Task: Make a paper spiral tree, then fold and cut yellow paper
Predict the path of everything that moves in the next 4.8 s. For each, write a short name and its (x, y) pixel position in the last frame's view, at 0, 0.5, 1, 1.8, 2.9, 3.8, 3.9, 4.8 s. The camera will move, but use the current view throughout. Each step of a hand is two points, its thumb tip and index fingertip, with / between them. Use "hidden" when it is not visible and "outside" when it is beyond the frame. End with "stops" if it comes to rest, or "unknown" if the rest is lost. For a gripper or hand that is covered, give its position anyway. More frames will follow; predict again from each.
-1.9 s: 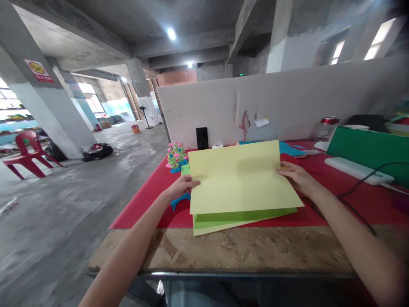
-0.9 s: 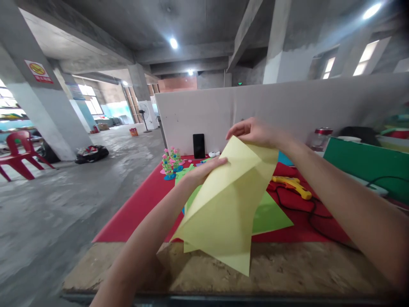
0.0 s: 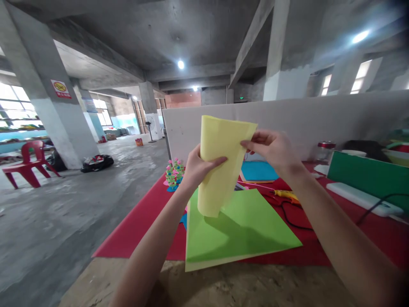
yellow paper sheet: (222, 162) (213, 177) (216, 172) (216, 170) (217, 192) (220, 227) (218, 230) (209, 250)
left hand: (228, 158)/(218, 147) (217, 160)/(215, 155) (217, 165)/(215, 156) (217, 165)/(216, 155) (212, 161)/(210, 161) (234, 192)/(229, 194) (237, 198)/(232, 199) (232, 220)/(227, 221)
right hand: (243, 144)/(243, 140) (241, 151)/(239, 151) (243, 155)/(243, 160) (245, 157)/(243, 159) (249, 153)/(251, 155) (237, 182)/(236, 183) (234, 192)/(235, 195) (254, 204)/(253, 210)

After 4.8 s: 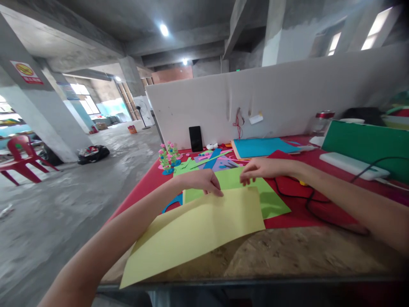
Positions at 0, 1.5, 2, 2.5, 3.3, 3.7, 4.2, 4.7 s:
yellow paper sheet: (201, 224) (239, 206) (234, 208) (234, 210) (236, 205) (230, 210) (222, 215) (240, 208)
left hand: (223, 196)/(219, 197) (216, 199)/(213, 203) (204, 200)/(202, 203) (210, 202)/(207, 206) (207, 199)/(205, 202) (205, 203)/(202, 206) (204, 202)/(207, 195) (201, 203)/(200, 209)
right hand: (245, 179)/(245, 185) (204, 183)/(215, 194) (254, 166)/(265, 177) (233, 171)/(243, 179) (259, 162)/(269, 174) (278, 148)/(284, 158) (222, 192)/(223, 195) (236, 186)/(237, 189)

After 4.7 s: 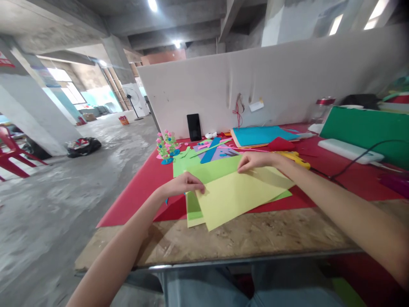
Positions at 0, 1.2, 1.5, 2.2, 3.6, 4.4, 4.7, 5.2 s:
yellow paper sheet: (244, 193) (258, 189) (254, 189) (228, 192) (230, 192) (241, 183) (232, 193) (231, 193)
left hand: (205, 189)/(204, 195) (200, 180)/(199, 188) (206, 170)/(208, 169) (206, 181)/(210, 181) (211, 178)/(214, 178) (196, 172)/(199, 171) (210, 178)/(214, 177) (209, 178)/(211, 178)
right hand: (240, 172)/(240, 175) (250, 171)/(250, 174) (250, 170)/(248, 171) (213, 177)/(212, 180) (217, 176)/(217, 179) (224, 169)/(223, 171) (217, 177)/(216, 179) (217, 176)/(215, 178)

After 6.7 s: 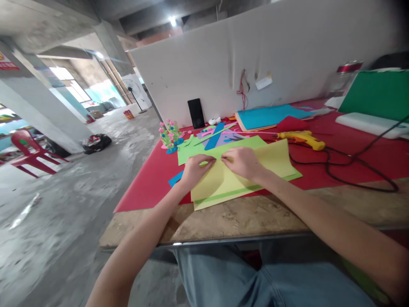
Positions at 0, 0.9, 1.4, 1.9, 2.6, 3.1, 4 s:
yellow paper sheet: (240, 172) (248, 164) (265, 155) (242, 175) (253, 163) (253, 160) (257, 172)
left hand: (212, 162)/(215, 162) (204, 158)/(206, 159) (186, 151)/(188, 151) (213, 164)/(217, 164) (200, 159)/(203, 158) (195, 148)/(197, 148) (217, 161)/(217, 168)
right hand: (224, 158)/(223, 161) (230, 150)/(229, 153) (245, 139)/(243, 139) (223, 161)/(222, 164) (232, 150)/(231, 153) (240, 144)/(238, 144) (222, 157)/(220, 158)

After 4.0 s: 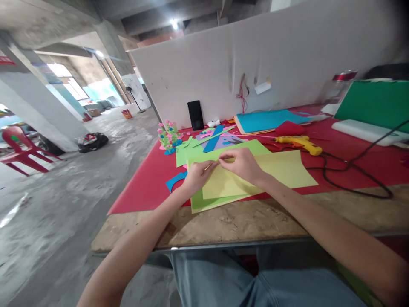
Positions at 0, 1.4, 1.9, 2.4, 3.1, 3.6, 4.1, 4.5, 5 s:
yellow paper sheet: (256, 176) (211, 171) (191, 169) (190, 165) (209, 161) (219, 161) (222, 164) (218, 154) (219, 154)
left hand: (216, 164)/(216, 171) (211, 163)/(215, 159) (199, 154)/(202, 154) (204, 158)/(205, 157) (206, 160)/(208, 160) (210, 162)/(210, 161) (209, 162)/(210, 161) (199, 154)/(200, 153) (194, 152)/(195, 152)
right hand: (221, 160)/(219, 160) (218, 159)/(216, 161) (235, 147)/(233, 147) (224, 150)/(220, 146) (225, 151)/(221, 145) (218, 157)/(217, 159) (220, 155)/(219, 157) (244, 137)/(242, 139) (254, 128)/(250, 129)

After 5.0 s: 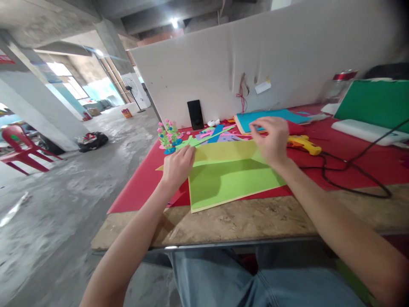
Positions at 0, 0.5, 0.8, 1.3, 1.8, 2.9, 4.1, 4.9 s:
yellow paper sheet: (219, 153) (221, 164) (221, 164) (214, 153) (214, 155) (213, 150) (212, 164) (212, 158)
left hand: (193, 152)/(194, 151) (209, 162)/(210, 161) (210, 163)/(212, 162) (197, 154)/(199, 153) (202, 158)/(203, 159) (194, 154)/(196, 153) (210, 165)/(214, 162) (200, 157)/(203, 156)
right hand: (253, 128)/(250, 129) (217, 158)/(215, 159) (217, 158)/(215, 159) (237, 141)/(233, 143) (235, 141)/(231, 142) (248, 135)/(246, 137) (216, 159)/(216, 164) (222, 155)/(222, 160)

